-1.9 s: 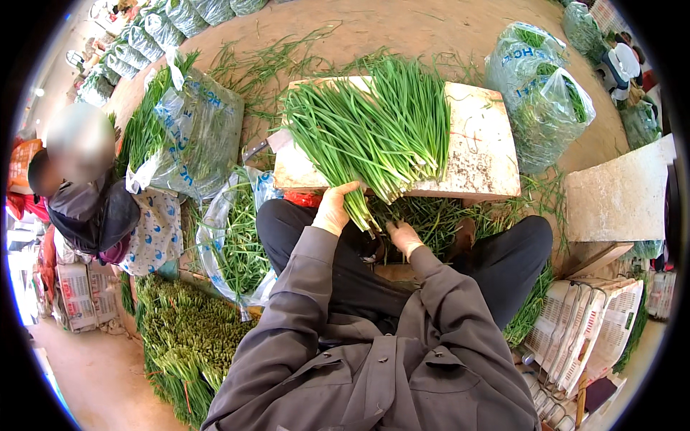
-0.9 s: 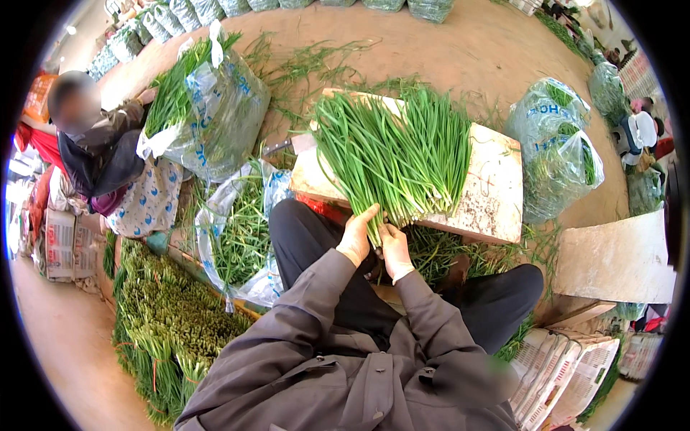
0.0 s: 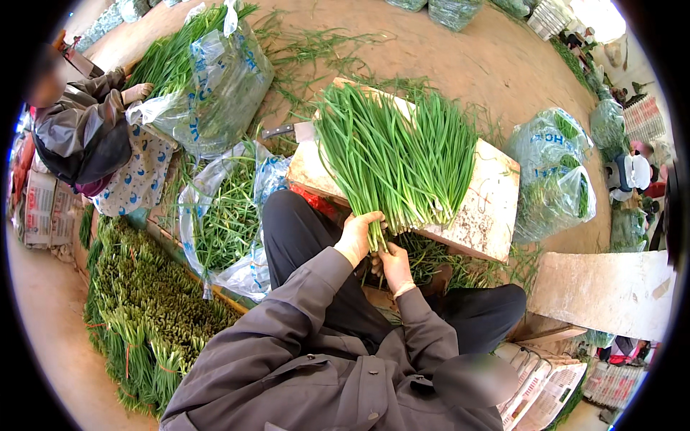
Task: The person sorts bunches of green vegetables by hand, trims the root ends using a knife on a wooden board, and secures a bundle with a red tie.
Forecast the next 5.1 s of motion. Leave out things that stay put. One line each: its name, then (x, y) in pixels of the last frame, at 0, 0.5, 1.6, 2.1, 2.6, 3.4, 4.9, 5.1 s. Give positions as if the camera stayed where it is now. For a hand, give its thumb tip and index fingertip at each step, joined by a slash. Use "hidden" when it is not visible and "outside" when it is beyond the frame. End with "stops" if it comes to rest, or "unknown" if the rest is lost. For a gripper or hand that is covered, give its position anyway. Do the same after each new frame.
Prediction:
left hand: (376, 213)/(377, 210) (377, 213)/(377, 209) (400, 208)/(386, 204) (401, 209)/(384, 205) (402, 208)/(385, 204) (402, 206)/(384, 203) (396, 206)/(383, 204) (394, 209)/(386, 207)
right hand: (379, 246)/(372, 253) (420, 221)/(431, 211) (369, 153)/(375, 152) (398, 145)/(401, 145) (389, 190)/(394, 172) (405, 181)/(412, 179) (414, 299)/(414, 292) (431, 234)/(434, 232)

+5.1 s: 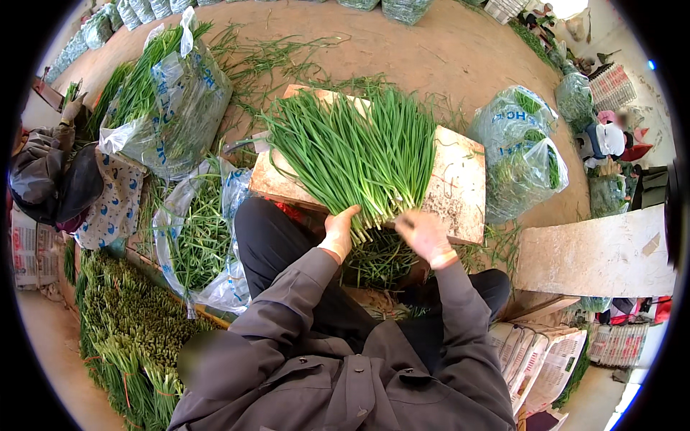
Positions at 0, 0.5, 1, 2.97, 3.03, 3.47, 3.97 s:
bunch of green chives: (323, 159) (322, 158) (324, 155) (316, 171) (326, 170) (314, 168) (319, 198)
left hand: (358, 206)/(350, 205) (356, 199)/(350, 201) (361, 199)/(353, 197) (343, 213)/(353, 218) (345, 211)/(355, 219) (334, 249)/(346, 230) (322, 204)/(340, 202)
right hand: (396, 225)/(400, 223) (382, 190)/(387, 180) (399, 177)/(406, 171) (342, 208)/(352, 202) (350, 209)/(355, 203) (331, 230)/(332, 203) (341, 264)/(345, 231)

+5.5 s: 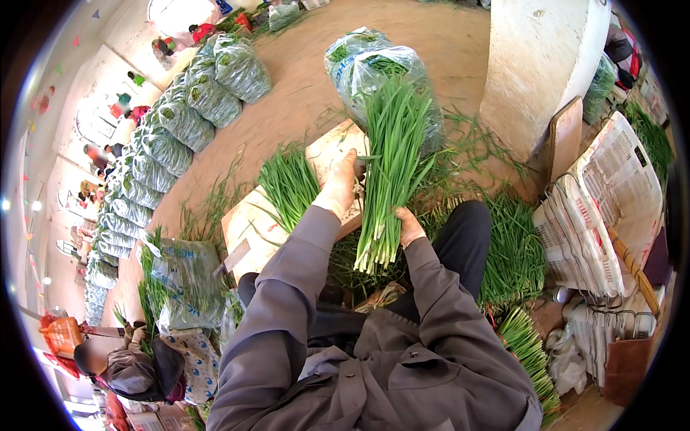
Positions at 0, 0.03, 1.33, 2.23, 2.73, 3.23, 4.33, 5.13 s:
bunch of green chives: (391, 172) (393, 172) (337, 111) (335, 121) (331, 130) (328, 147) (268, 227) (257, 241)
left hand: (351, 148)/(368, 159) (351, 146)/(367, 159) (361, 153)/(344, 129) (351, 155)/(338, 134) (345, 153)/(340, 139) (328, 148)/(329, 138) (233, 220)/(242, 211) (222, 242)/(230, 230)
right hand: (394, 210)/(377, 199) (396, 210)/(379, 200) (354, 180)/(367, 126) (341, 160)/(346, 132) (340, 156)/(346, 123) (327, 155)/(327, 129) (317, 165)/(307, 183) (314, 236)/(320, 226)

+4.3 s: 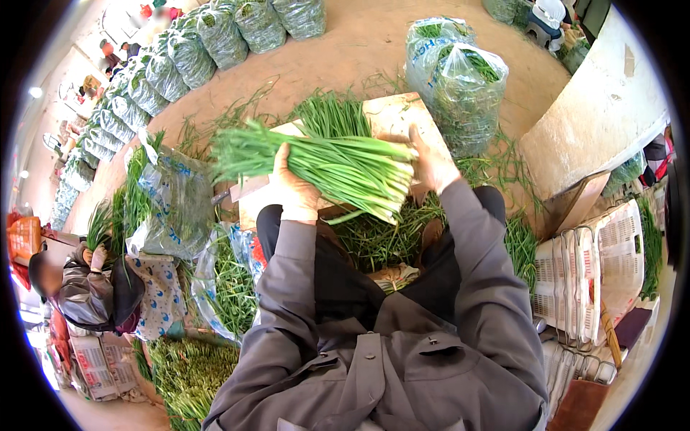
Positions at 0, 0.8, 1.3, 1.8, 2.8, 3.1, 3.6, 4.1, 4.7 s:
bunch of green chives: (321, 167) (299, 178) (307, 186) (303, 190) (298, 188) (293, 198) (354, 173) (391, 186) (428, 185)
left hand: (282, 145)/(296, 139) (256, 166)/(271, 155) (266, 172)/(280, 161) (265, 177)/(279, 165) (260, 181)/(273, 165) (274, 187)/(291, 173) (358, 180)/(363, 172) (357, 136)/(372, 136) (244, 76)/(274, 57)
right hand: (413, 124)/(381, 136) (386, 195)/(394, 185) (394, 181)/(400, 161) (399, 217)/(403, 176) (363, 255)/(366, 265) (420, 198)/(437, 170) (360, 236)/(360, 189) (394, 218)/(380, 209) (433, 206)/(402, 173)

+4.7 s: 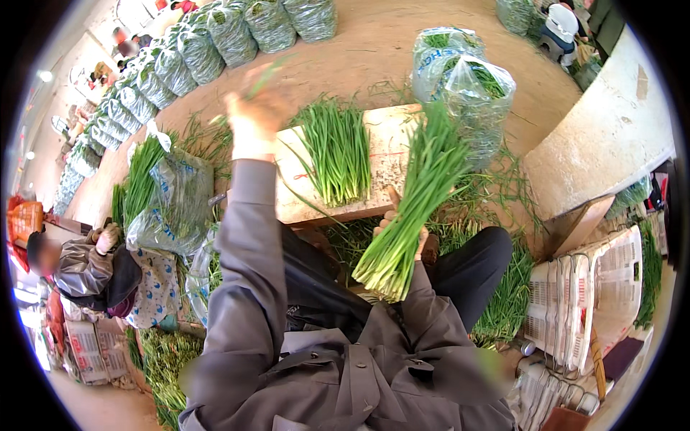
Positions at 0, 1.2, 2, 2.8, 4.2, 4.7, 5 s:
bunch of green chives: (415, 205) (363, 141) (330, 147) (325, 145) (332, 144) (327, 141) (334, 145)
left hand: (231, 85)/(263, 64) (307, 153)/(313, 150) (316, 157)/(304, 159) (307, 158)/(311, 158) (336, 169)/(309, 161) (328, 167)/(310, 160) (342, 165)/(312, 160)
right hand: (418, 228)/(389, 190) (365, 147)/(357, 148) (337, 144)/(361, 137) (334, 146)/(346, 128) (361, 173)/(371, 177) (332, 164)/(333, 152) (348, 155)/(345, 148)

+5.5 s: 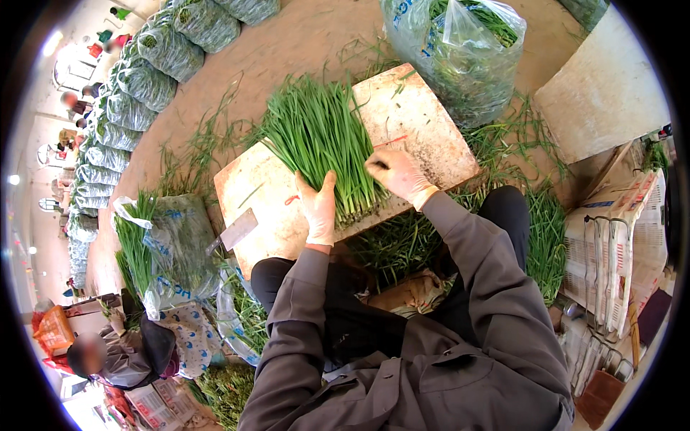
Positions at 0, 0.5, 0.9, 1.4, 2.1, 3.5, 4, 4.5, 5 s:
left hand: (332, 172)/(300, 169) (350, 174)/(300, 167) (350, 173)/(302, 166) (340, 178)/(300, 171) (346, 175)/(304, 168) (358, 174)/(303, 167) (351, 175)/(303, 165) stops
right hand: (369, 167)/(372, 165) (356, 225)/(356, 217) (435, 284)/(438, 275) (389, 176)/(395, 176) (395, 162)/(398, 152) (371, 205)/(386, 207) (373, 166)/(374, 159) (364, 172)/(368, 167) (358, 183)/(360, 180)

